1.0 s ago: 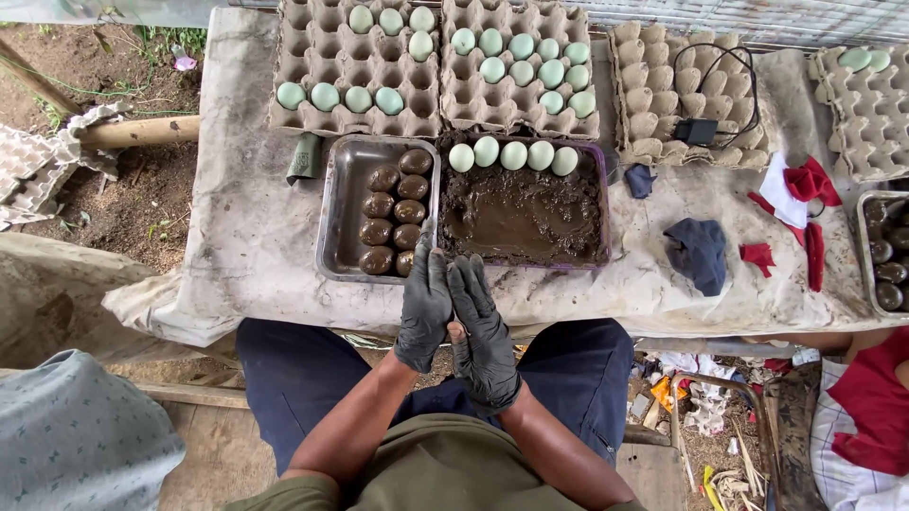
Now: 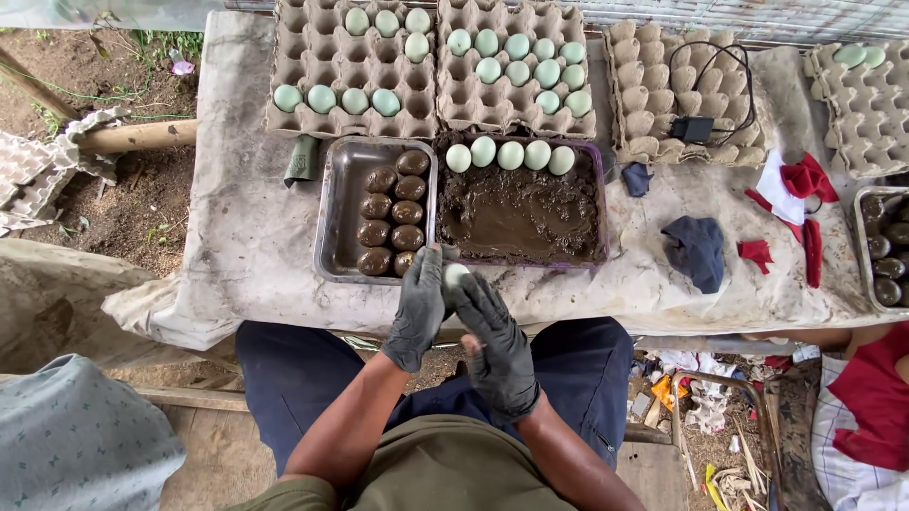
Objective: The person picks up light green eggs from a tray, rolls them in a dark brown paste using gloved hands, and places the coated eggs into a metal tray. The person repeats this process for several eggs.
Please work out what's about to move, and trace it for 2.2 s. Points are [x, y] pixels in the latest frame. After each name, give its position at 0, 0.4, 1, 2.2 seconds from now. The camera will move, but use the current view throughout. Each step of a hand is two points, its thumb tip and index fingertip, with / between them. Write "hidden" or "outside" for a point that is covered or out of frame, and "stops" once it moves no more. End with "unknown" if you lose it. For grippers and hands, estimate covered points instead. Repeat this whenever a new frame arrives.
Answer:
light green egg: [454, 280] [480, 298] [471, 277] [446, 261]
left hand: [433, 244]/[456, 247] [501, 281]/[480, 252] [465, 254]/[477, 252] [418, 248]/[426, 235]
right hand: [455, 333]/[450, 290] [497, 285]/[479, 280] [481, 301]/[483, 251] [443, 334]/[446, 285]

